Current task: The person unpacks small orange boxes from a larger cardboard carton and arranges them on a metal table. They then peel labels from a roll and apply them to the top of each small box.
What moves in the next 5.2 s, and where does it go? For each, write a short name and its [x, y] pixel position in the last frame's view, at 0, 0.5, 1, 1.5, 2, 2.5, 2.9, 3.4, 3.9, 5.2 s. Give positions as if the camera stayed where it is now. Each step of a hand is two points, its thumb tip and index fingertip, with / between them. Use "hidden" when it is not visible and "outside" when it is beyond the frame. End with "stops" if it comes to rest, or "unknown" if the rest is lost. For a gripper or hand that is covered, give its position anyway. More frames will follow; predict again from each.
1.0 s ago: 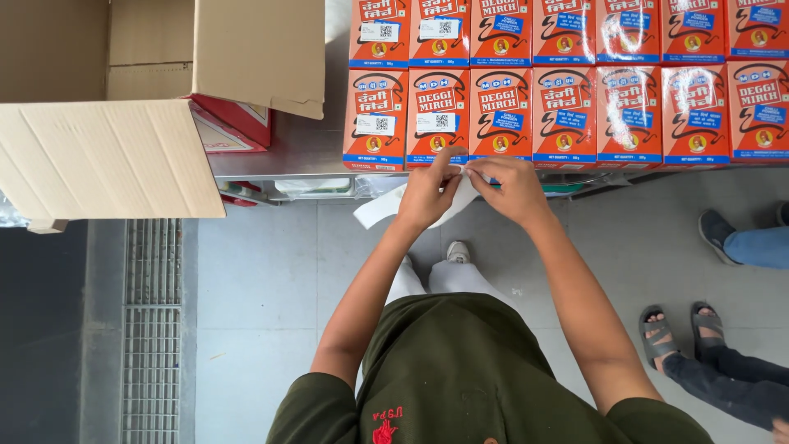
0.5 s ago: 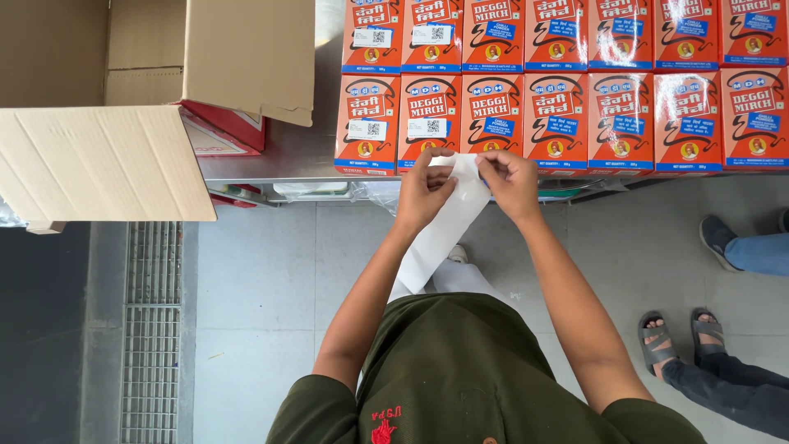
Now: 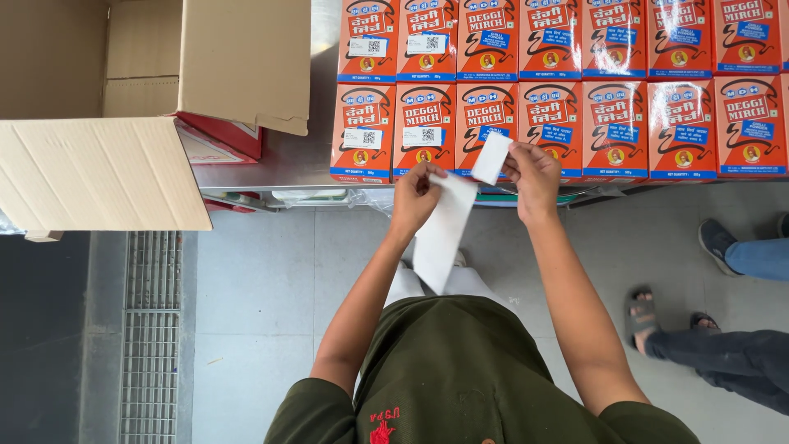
white label backing strip: [444, 229] [381, 240] [437, 216] [441, 215] [440, 212] [433, 216] [433, 220] [437, 208] [447, 202] [407, 217]
white QR code label: [492, 158] [506, 160] [483, 176] [482, 178] [488, 176] [485, 173] [482, 149] [479, 136] [478, 136] [471, 124]
left hand: [436, 189]/[442, 177] [457, 179]/[452, 175] [470, 174]/[473, 177] [470, 173]/[469, 174] [476, 175]/[477, 175] [462, 177]/[459, 174] [461, 158]/[456, 159] [460, 148]/[454, 150] [461, 150]/[454, 152] [403, 163]/[395, 151]
right hand: [514, 147]/[508, 146] [517, 152]/[520, 148] [487, 181]/[491, 176] [496, 183]/[501, 181] [496, 181]/[476, 191] [502, 179]/[500, 179] [495, 153]/[498, 152] [493, 142]/[497, 142] [492, 144]/[497, 143] [444, 159]/[471, 128]

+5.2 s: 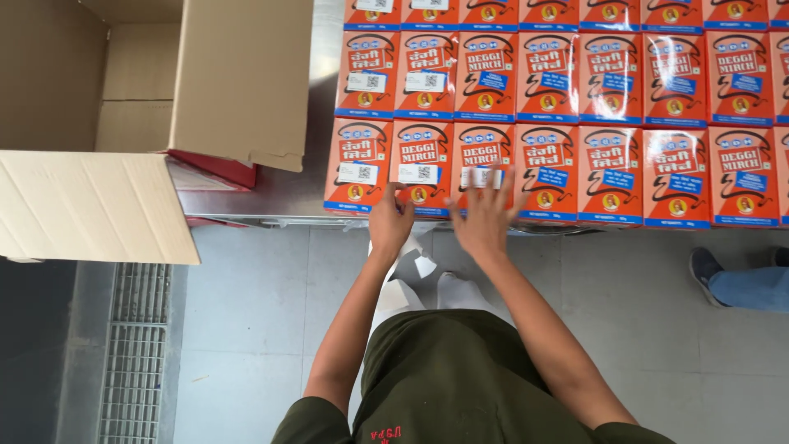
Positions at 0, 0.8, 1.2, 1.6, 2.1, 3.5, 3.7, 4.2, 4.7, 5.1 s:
white label backing strip: [413, 255] [358, 260] [343, 267] [383, 276] [429, 254] [474, 240] [475, 254] [470, 271] stops
white QR code label: [482, 178] [504, 186] stops
left hand: [410, 202]/[402, 189] [420, 225]/[403, 194] [401, 224]/[388, 198] [401, 211]/[394, 190] [420, 210]/[415, 200] [477, 250]/[475, 238] [473, 250]/[470, 241] [480, 247]/[473, 242] [481, 245]/[475, 238] [481, 243]/[474, 236]
right hand: [451, 198]/[479, 167] [433, 191]/[449, 165] [413, 196]/[424, 170] [435, 209]/[437, 235] [460, 217]/[452, 245] [485, 253]/[489, 234] [485, 254]/[487, 236] [486, 248]/[488, 236] [488, 241]/[487, 232] [487, 239]/[486, 231]

